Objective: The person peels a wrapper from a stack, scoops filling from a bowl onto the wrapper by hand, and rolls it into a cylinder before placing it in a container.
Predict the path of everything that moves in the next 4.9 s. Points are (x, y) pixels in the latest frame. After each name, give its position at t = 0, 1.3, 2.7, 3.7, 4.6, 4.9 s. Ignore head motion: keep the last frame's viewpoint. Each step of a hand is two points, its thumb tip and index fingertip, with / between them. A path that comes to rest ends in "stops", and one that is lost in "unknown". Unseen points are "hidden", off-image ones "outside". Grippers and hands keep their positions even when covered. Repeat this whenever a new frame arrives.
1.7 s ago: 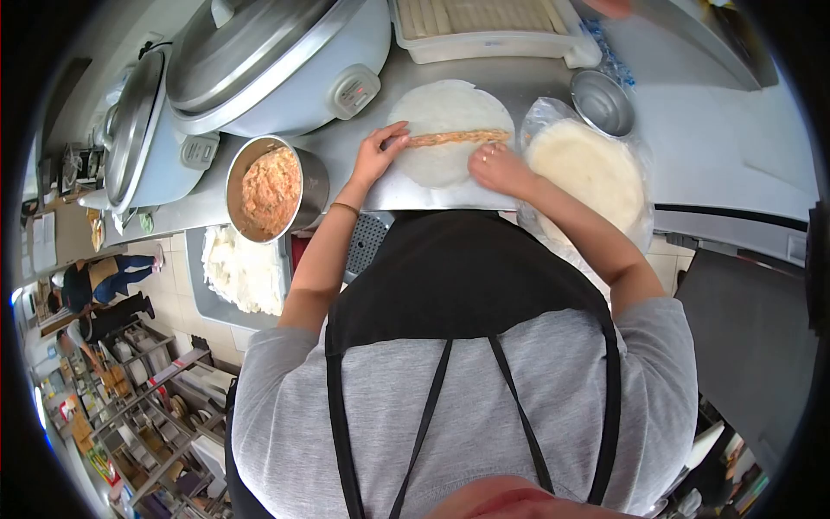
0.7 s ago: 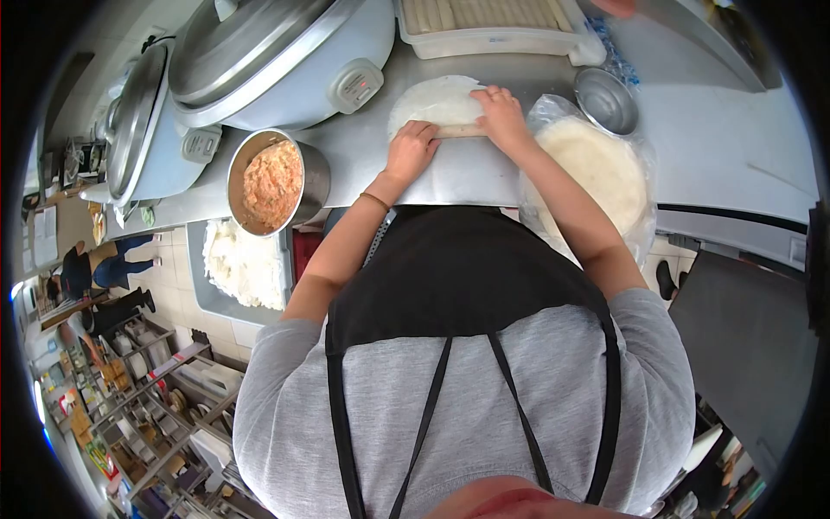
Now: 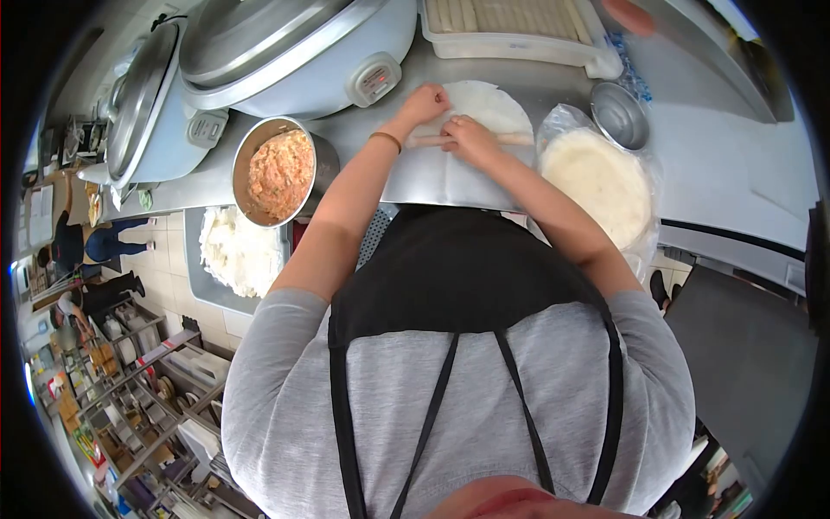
left hand: (452, 107)/(443, 104) (477, 108)/(461, 101) (446, 150)/(458, 117) (449, 142)/(450, 137) (463, 149)/(468, 135) (456, 169)/(466, 145)
right hand: (446, 151)/(446, 138) (498, 155)/(498, 140) (452, 155)/(456, 140) (483, 147)/(483, 141) (476, 148)/(472, 137) (488, 156)/(480, 142)

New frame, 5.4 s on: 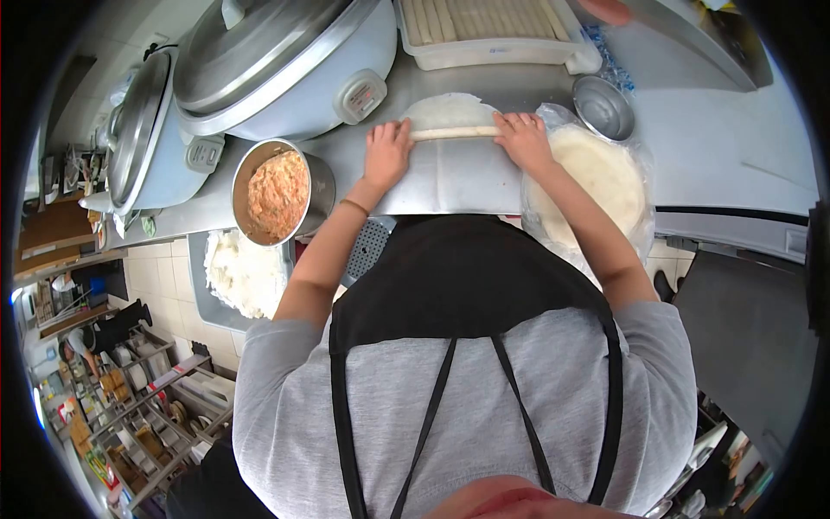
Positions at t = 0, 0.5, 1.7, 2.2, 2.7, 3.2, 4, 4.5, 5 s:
filled spring roll wrapper: (453, 128) (454, 108) (451, 159) (446, 159) (448, 162) (445, 161) (444, 155) (445, 140) (454, 166)
left hand: (410, 143)/(407, 120) (450, 119)/(449, 95) (442, 167)/(445, 154) (421, 168)/(418, 148) (417, 168)/(414, 155) (416, 168)/(414, 154) (434, 167)/(439, 144) (440, 148)/(445, 131) (437, 174)/(439, 156)
right hand: (499, 139)/(494, 119) (477, 113)/(472, 100) (602, 78)/(607, 114) (465, 127)/(462, 126) (442, 178)/(416, 150) (431, 181)/(404, 149) (468, 168)/(462, 155) (475, 152)/(467, 139) (483, 176)/(480, 161)

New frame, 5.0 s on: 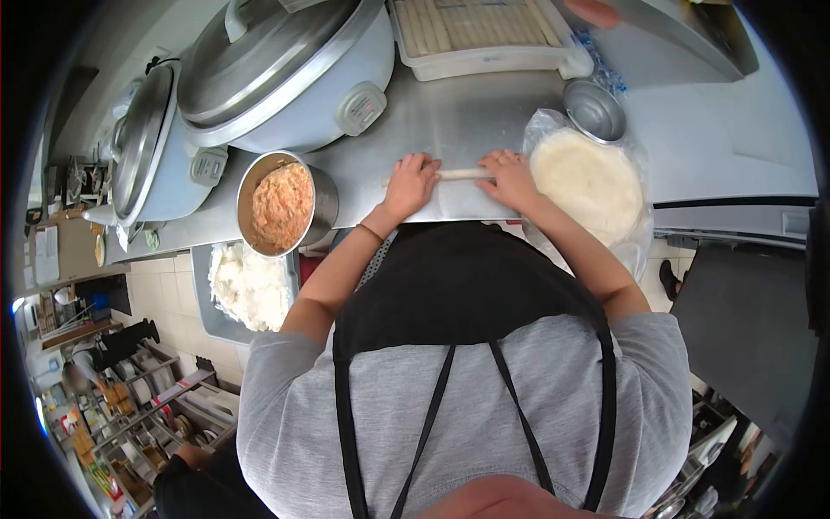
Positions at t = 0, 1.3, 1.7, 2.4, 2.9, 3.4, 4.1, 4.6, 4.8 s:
filled spring roll wrapper: (454, 174) (415, 137) (419, 134) (426, 134) (406, 116) (423, 138) (413, 143) stops
left hand: (438, 182)/(440, 165) (448, 136)/(446, 141) (450, 134)/(453, 141) (459, 137)/(452, 145) (276, 108)/(306, 111) (456, 140)/(453, 118) (443, 136)/(437, 149) (452, 142)/(440, 152) (449, 150)/(438, 158)
right hand: (483, 182)/(480, 168) (423, 182)/(426, 137) (419, 181)/(431, 134) (427, 188)/(427, 141) (468, 117)/(457, 101) (418, 137)/(417, 127) (419, 171)/(426, 122) (423, 195)/(429, 136) (424, 207)/(430, 151)

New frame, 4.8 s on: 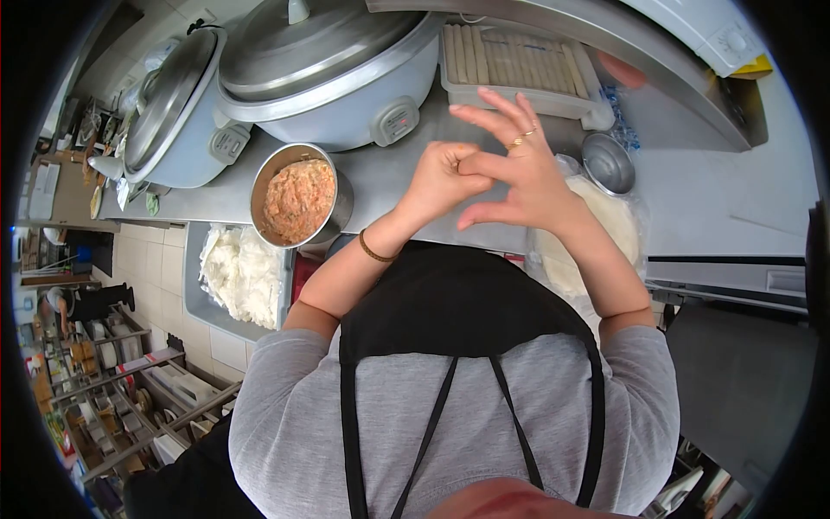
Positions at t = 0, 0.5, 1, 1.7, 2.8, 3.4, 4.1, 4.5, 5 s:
filled spring roll wrapper: (458, 166) (450, 162) (449, 162) (461, 166) (467, 181) (477, 167) (493, 71) (492, 72) hidden
left hand: (486, 177)/(475, 183) (483, 174)/(459, 177) (487, 176)/(458, 184) (491, 177)/(478, 182) (399, 148)/(404, 149) (410, 174)/(406, 172) stops
right hand: (459, 224)/(474, 174) (466, 231)/(465, 167) (483, 241)/(461, 162) (474, 233)/(478, 168) (468, 223)/(466, 196) (478, 162)/(473, 160) (487, 57)/(485, 57) (486, 46)/(488, 46) (573, 124)/(574, 110)

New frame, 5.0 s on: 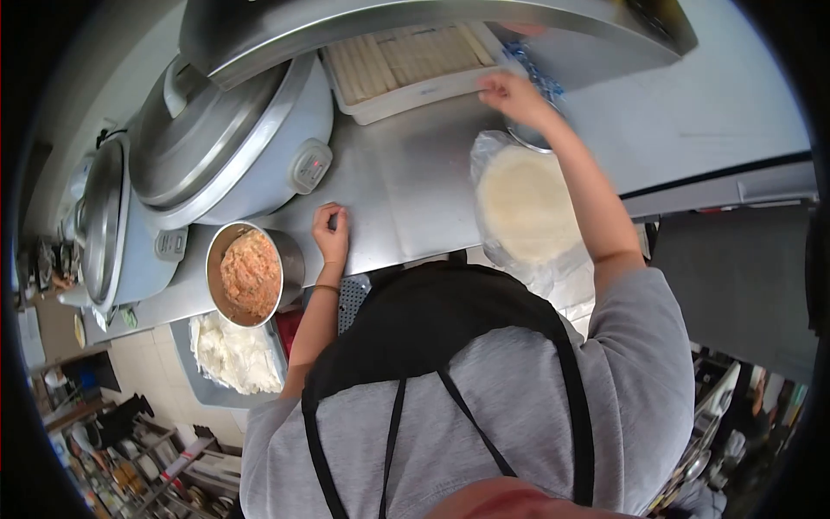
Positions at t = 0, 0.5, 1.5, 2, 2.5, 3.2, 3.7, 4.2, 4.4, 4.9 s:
round thin wrapper with small hole: (530, 204) (518, 198) (402, 170) (380, 168) (379, 199) (383, 191) stops
left hand: (344, 211)/(341, 212) (415, 188)/(415, 181) (351, 161)/(352, 150) (345, 210)/(352, 195) (311, 258)/(321, 236) (215, 283)/(205, 272) (215, 272)/(208, 257) stops
right hand: (482, 100)/(479, 84) (486, 206)/(489, 201) (439, 123)/(435, 116) (437, 182)/(434, 177) (388, 205)/(375, 205) (272, 282)/(276, 276) (276, 290)/(280, 288) (276, 306)/(278, 303) (277, 304)/(278, 301) (278, 299)/(282, 297)

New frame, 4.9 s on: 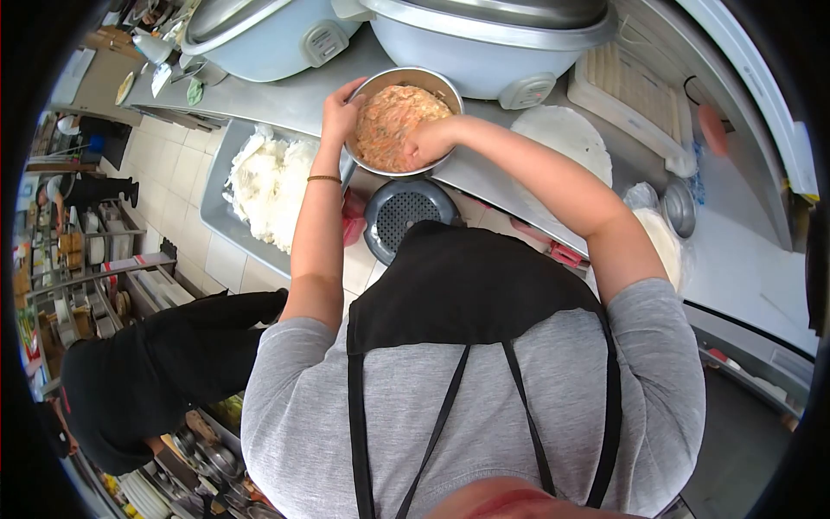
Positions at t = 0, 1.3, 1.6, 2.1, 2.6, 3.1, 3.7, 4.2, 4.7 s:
portion of orange filling: (411, 151) (554, 175) (555, 175) (554, 187) (545, 181) (542, 178) (539, 177) (532, 172) (523, 167)
left hand: (363, 96)/(364, 79) (554, 177)/(560, 158) (545, 184)/(554, 159) (546, 197)/(559, 167) (541, 187)/(550, 173) (540, 179)/(542, 175) (532, 182)/(545, 157) (522, 174)/(526, 165) (517, 168)/(521, 160)
right hand: (412, 167)/(412, 169) (553, 182)/(555, 168) (555, 191)/(562, 170) (560, 200)/(567, 183) (546, 191)/(546, 179) (544, 184)/(545, 175) (544, 180)/(544, 172) (533, 177)/(533, 172) (528, 170)/(530, 163)

